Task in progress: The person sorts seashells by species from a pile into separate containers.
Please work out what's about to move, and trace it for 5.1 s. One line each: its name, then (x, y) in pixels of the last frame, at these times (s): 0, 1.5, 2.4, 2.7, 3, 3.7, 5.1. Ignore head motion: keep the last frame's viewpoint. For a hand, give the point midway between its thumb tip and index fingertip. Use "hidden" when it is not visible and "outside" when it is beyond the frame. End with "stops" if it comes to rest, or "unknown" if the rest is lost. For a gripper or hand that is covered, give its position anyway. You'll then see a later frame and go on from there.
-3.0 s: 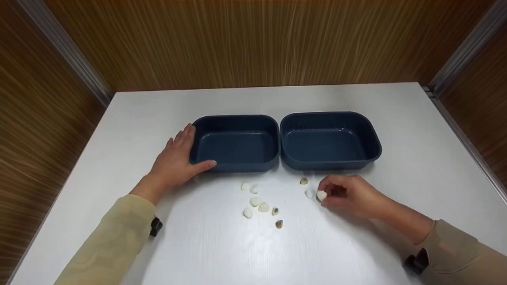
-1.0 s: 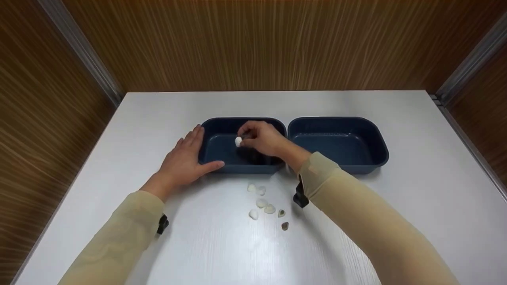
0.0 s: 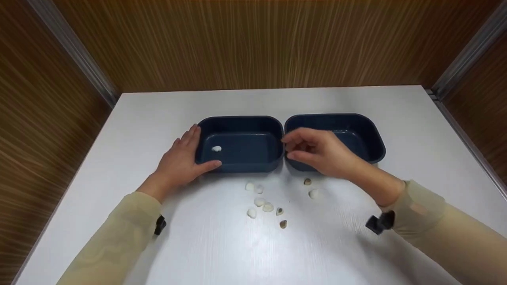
right hand: (291, 150) (317, 195) (318, 196) (318, 196) (318, 197) (320, 198) (312, 199)

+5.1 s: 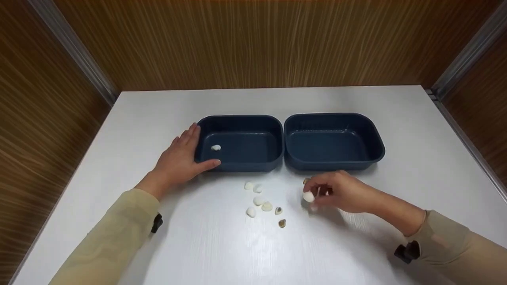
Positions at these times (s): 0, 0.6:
white seashell: (308, 196) (263, 147)
right hand: (312, 198) (267, 151)

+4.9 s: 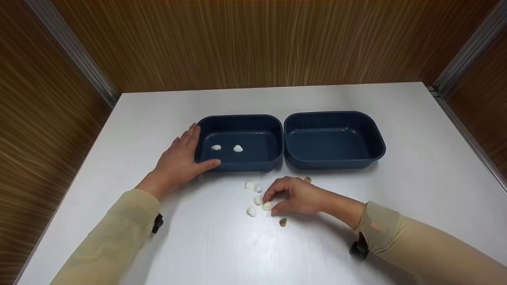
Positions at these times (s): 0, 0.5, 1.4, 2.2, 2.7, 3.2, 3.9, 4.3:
cream-white seashell: (267, 206) (267, 207) (269, 208) (268, 209) (268, 207) (269, 207) (269, 199) (263, 167)
right hand: (273, 206) (273, 207) (273, 209) (274, 209) (273, 207) (272, 206) (273, 200) (266, 167)

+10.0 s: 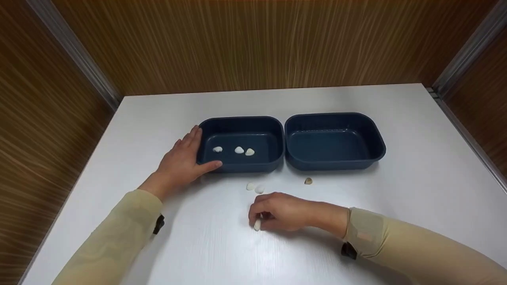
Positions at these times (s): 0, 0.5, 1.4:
white seashell: (257, 225) (257, 224) (249, 184)
right hand: (260, 224) (261, 226) (253, 184)

